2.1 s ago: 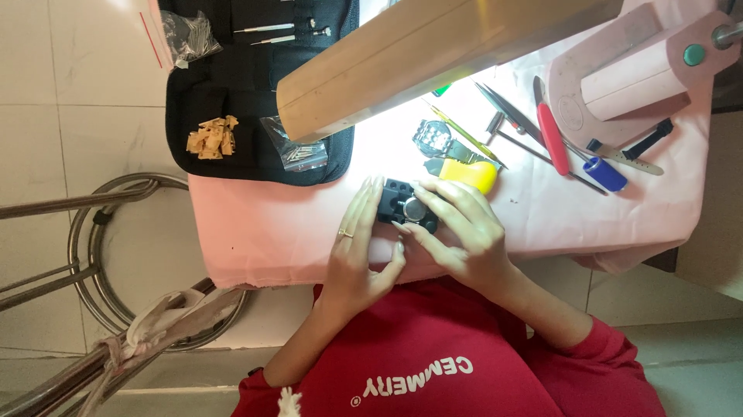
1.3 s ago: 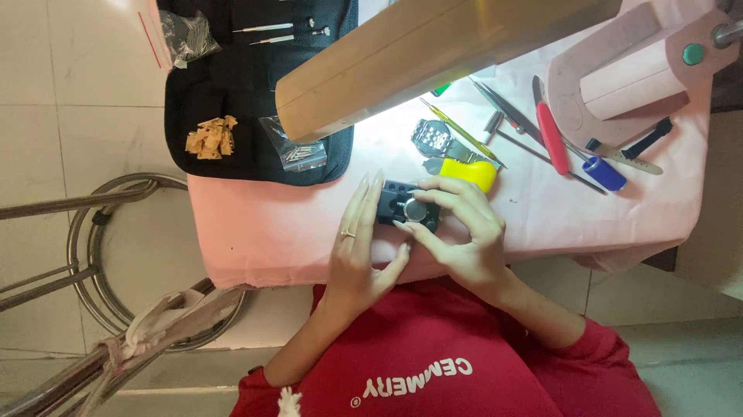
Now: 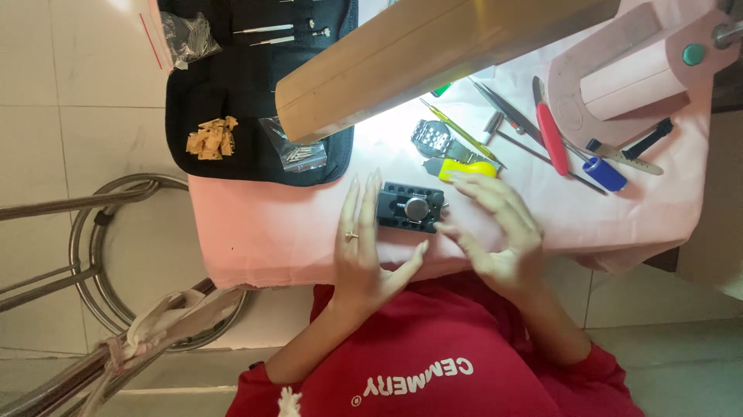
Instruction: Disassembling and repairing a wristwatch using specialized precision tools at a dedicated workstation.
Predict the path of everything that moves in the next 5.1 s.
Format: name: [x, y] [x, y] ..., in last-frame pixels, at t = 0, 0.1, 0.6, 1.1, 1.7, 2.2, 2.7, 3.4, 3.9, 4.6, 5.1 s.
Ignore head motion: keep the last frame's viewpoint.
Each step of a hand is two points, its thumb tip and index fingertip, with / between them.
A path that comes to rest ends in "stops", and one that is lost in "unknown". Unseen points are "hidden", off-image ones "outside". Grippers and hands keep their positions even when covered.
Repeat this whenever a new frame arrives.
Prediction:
small round strapless watch case: [417, 208] [417, 208] [419, 205] [420, 206] [417, 205] [418, 206] [413, 212] [415, 211] [414, 210] [513, 155] [515, 157]
left hand: [425, 241]/[377, 183] [437, 242]/[379, 182] [443, 230]/[388, 177] [427, 236]/[386, 176] [422, 237]/[388, 175] [423, 235]/[389, 178] [426, 238]/[386, 182] [422, 236]/[386, 177] [422, 234]/[385, 176] [419, 231]/[383, 178] [415, 233]/[387, 177]
right hand: [440, 227]/[454, 187] [464, 215]/[474, 193] [454, 218]/[457, 203] [451, 223]/[454, 208] [445, 228]/[448, 213] [454, 229]/[443, 208] [450, 229]/[446, 216] [447, 229]/[443, 216] [442, 235]/[441, 224] [500, 160]/[526, 144] [446, 151]/[457, 127]

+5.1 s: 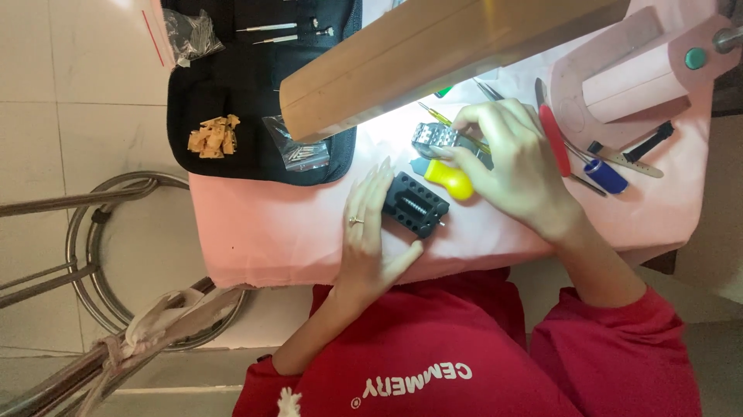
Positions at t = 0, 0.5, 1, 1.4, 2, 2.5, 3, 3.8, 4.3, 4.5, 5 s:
black watch case holder: [414, 205] [412, 201] [414, 205] [416, 208] [415, 201] [412, 198] [413, 199] [412, 198] [413, 199] [411, 199] [404, 193]
steel bracelet wristwatch: [445, 142] [452, 182] [386, 213] [410, 202] [412, 200] [414, 202] [415, 203] [415, 201] [415, 200] [415, 200] [407, 192]
left hand: [417, 233]/[390, 177] [412, 231]/[392, 169] [416, 238]/[371, 172] [401, 224]/[380, 182] [403, 223]/[385, 187] [417, 239]/[392, 196] [427, 233]/[389, 171] [436, 232]/[391, 169] [429, 228]/[391, 173] [430, 232]/[390, 172] [415, 223]/[372, 176]
right hand: [448, 152]/[461, 128] [446, 201]/[444, 170] [385, 221]/[369, 196] [403, 220]/[383, 191] [419, 206]/[391, 171] [437, 223]/[429, 189] [427, 222]/[432, 183] [435, 213]/[455, 173] [441, 226]/[449, 216] [441, 225]/[448, 214] [438, 204]/[440, 198]

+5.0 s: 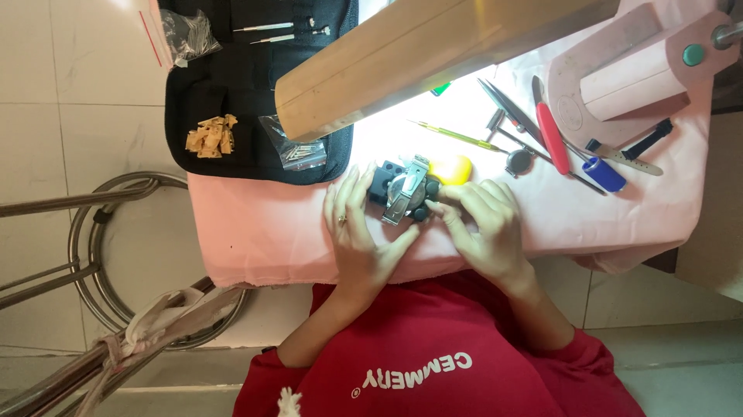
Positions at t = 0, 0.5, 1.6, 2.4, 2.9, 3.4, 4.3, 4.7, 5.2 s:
left hand: [414, 221]/[369, 175] [416, 220]/[370, 174] [417, 220]/[371, 174] [417, 218]/[370, 175] [416, 218]/[370, 174] [417, 220]/[371, 176] [421, 217]/[371, 176] [427, 222]/[367, 181] [433, 221]/[359, 180]
right hand: [436, 203]/[438, 196] [437, 204]/[441, 205] [440, 218]/[439, 209] [436, 227]/[443, 196] [435, 222]/[440, 209] [444, 192]/[445, 202] [441, 213]/[440, 200] [441, 212]/[440, 197] [428, 220]/[430, 196]

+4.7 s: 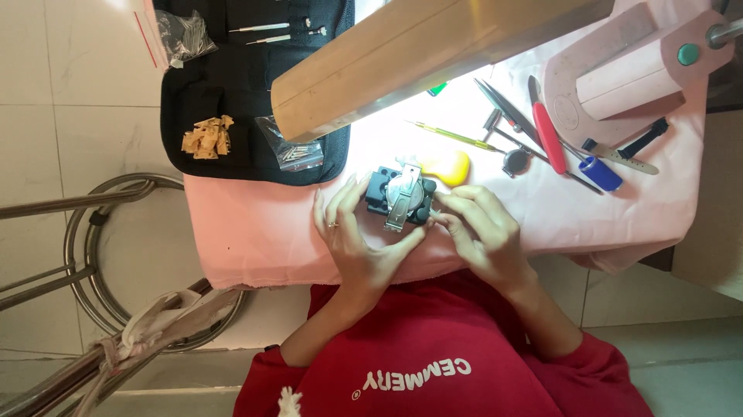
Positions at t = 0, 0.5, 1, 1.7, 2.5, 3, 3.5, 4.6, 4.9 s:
black watch case holder: [399, 196] [390, 194] [386, 186] [393, 182] [393, 189] [403, 175] [395, 181] [407, 181] [416, 183]
steel bracelet wristwatch: [403, 193] [396, 192] [395, 183] [401, 179] [398, 188] [408, 171] [402, 178] [412, 179] [421, 180]
left hand: [424, 222]/[364, 181] [430, 221]/[356, 180] [425, 212]/[349, 182] [432, 207]/[354, 180] [421, 205]/[358, 168] [429, 199]/[367, 158] [426, 200]/[360, 162] [435, 209]/[373, 165] [441, 207]/[381, 165]
right hand: [438, 212]/[437, 197] [424, 220]/[427, 196] [426, 202]/[428, 183] [439, 178]/[432, 188] [431, 199]/[443, 181] [445, 177]/[443, 195] [425, 202]/[438, 175] [451, 184]/[448, 215] [460, 174]/[452, 214]

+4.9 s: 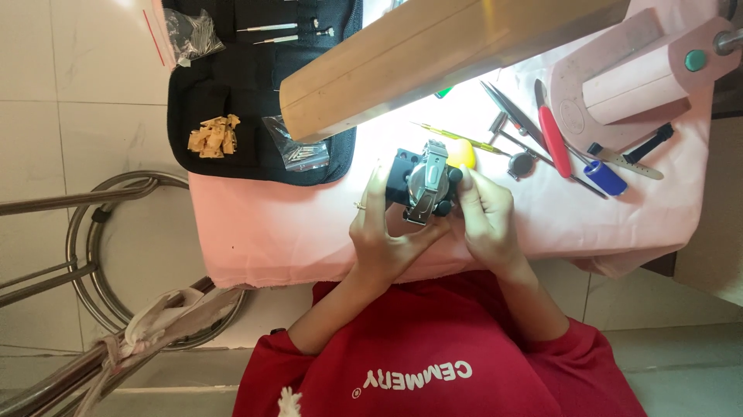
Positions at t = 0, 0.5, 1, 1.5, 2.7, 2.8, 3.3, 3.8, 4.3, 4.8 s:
right hand: [466, 176]/[456, 216] [438, 209]/[451, 184] [463, 183]/[455, 202] [443, 203]/[451, 187] [441, 211]/[458, 180] [451, 202]/[458, 189] [467, 180]/[462, 201] [442, 205]/[454, 179] [464, 184]/[457, 212] [465, 177]/[453, 212]

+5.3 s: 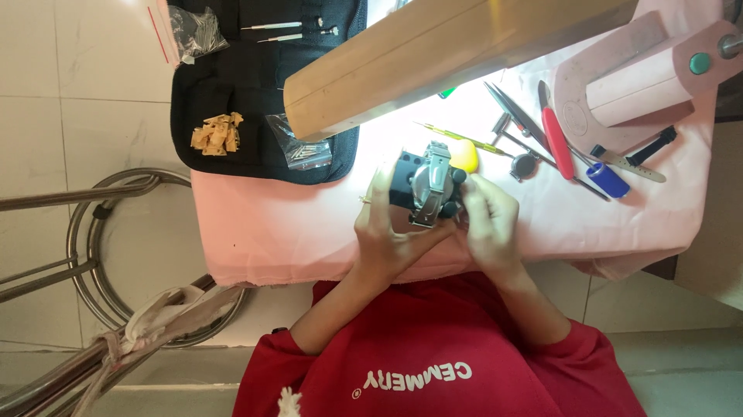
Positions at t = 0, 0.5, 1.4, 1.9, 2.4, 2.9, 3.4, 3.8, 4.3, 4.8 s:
black watch case holder: [425, 186] [424, 183] [423, 191] [428, 217] [434, 228] [425, 200] [424, 207] [430, 211] [433, 215] [438, 219]
steel bracelet wristwatch: [432, 184] [429, 177] [430, 189] [440, 210] [446, 219] [432, 198] [436, 213] [444, 215] [447, 217] [460, 234]
left hand: [453, 211]/[392, 163] [452, 217]/[395, 159] [379, 170]/[376, 140] [402, 206]/[411, 168] [415, 227]/[441, 181] [401, 186]/[426, 176] [418, 218]/[417, 205] [434, 236]/[419, 195] [435, 241]/[421, 196] [426, 246]/[431, 210]
right hand: [465, 183]/[456, 214] [457, 207]/[462, 187] [465, 187]/[460, 183] [478, 201]/[459, 200] [471, 189]/[444, 202] [471, 196]/[464, 202] [477, 189]/[468, 220] [470, 182]/[469, 222] [465, 183]/[469, 224] [466, 180]/[460, 208]

